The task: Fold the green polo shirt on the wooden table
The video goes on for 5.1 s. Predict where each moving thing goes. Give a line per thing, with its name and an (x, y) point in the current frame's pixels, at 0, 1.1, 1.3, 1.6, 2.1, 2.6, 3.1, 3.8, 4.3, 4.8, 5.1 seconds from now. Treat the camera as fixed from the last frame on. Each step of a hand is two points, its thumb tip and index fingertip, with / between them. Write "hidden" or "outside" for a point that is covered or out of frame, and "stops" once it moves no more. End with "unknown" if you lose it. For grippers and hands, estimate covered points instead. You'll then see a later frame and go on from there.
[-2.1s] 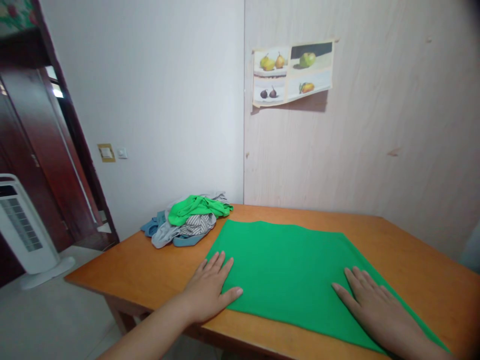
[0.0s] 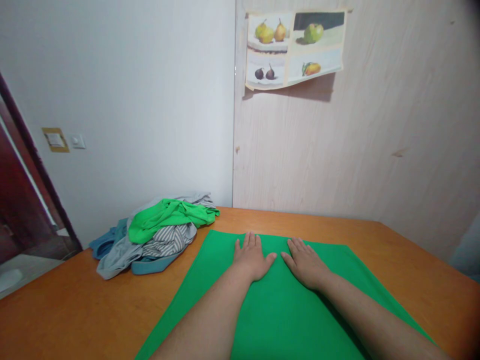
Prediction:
right hand: (282, 255)/(289, 242) (323, 247)/(337, 245) (322, 247)/(336, 244) (292, 256)/(297, 239) (286, 266)/(290, 247) stops

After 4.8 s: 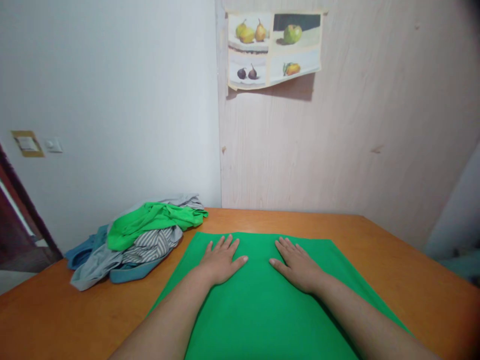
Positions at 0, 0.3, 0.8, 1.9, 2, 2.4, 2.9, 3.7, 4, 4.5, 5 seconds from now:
right hand: (271, 262)/(277, 243) (281, 254)/(288, 240) (303, 244)/(318, 239) unknown

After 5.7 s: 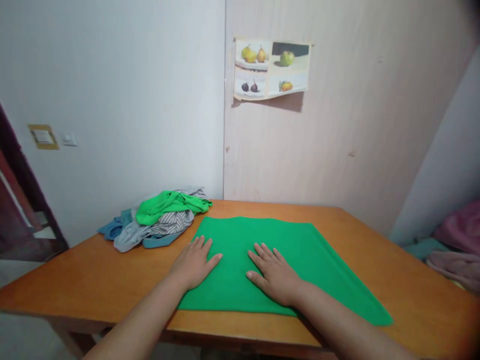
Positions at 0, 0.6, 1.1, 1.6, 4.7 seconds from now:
green polo shirt with white lettering: (251, 262) (251, 262) (251, 262) (251, 262) (266, 200)
left hand: (222, 257)/(212, 241) (222, 257)/(212, 240) (221, 256)/(211, 239) (247, 260)/(244, 248) (209, 149)/(207, 150)
right hand: (246, 275)/(246, 253) (318, 269)/(325, 255) (339, 270)/(340, 261) (375, 290)/(378, 297) unknown

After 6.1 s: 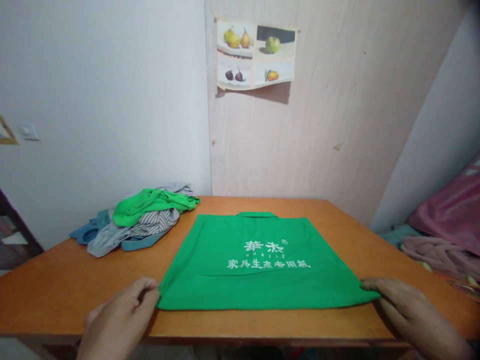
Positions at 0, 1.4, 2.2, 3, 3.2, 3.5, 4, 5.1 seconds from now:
left hand: (153, 289)/(153, 291) (246, 277)/(246, 283) (230, 221)/(231, 222) (228, 217)/(229, 218) (224, 214)/(225, 216) (209, 213)/(209, 216) (208, 219)/(208, 220) (243, 239)/(236, 235)
right hand: (378, 298)/(366, 286) (265, 286)/(273, 295) unknown

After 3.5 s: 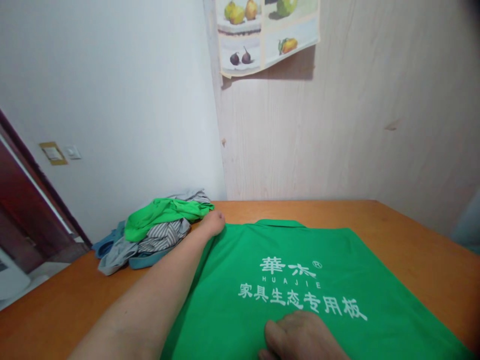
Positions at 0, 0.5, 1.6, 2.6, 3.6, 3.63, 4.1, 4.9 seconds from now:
green polo shirt with white lettering: (289, 285) (287, 285) (283, 291) (283, 283) (277, 285) stops
left hand: (222, 222)/(223, 224) (221, 228)/(221, 229) (260, 259)/(253, 251) (296, 331)/(279, 262) (297, 336)/(288, 270) (297, 335)/(288, 271) (298, 336)/(291, 272) (293, 334)/(287, 272)
right hand: (265, 354)/(278, 350) (266, 352)/(279, 350) outside/(280, 359) (311, 229)/(309, 229) (306, 239)/(306, 234) (305, 243)/(306, 236) (331, 248)/(338, 238) (289, 293)/(291, 262)

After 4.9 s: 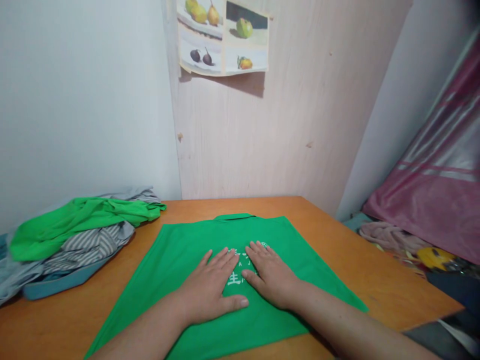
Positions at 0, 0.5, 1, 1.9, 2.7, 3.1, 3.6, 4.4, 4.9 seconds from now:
left hand: (247, 304)/(242, 258) (248, 309)/(242, 257) (246, 311)/(242, 257) (248, 318)/(243, 257) (221, 257)/(201, 244) (207, 250)/(184, 241) (194, 242)/(188, 244) (190, 245)/(187, 240) unknown
right hand: (244, 274)/(246, 250) (280, 253)/(285, 238) (268, 328)/(253, 293) (271, 254)/(275, 240) (249, 253)/(253, 239) (248, 253)/(252, 239) unknown

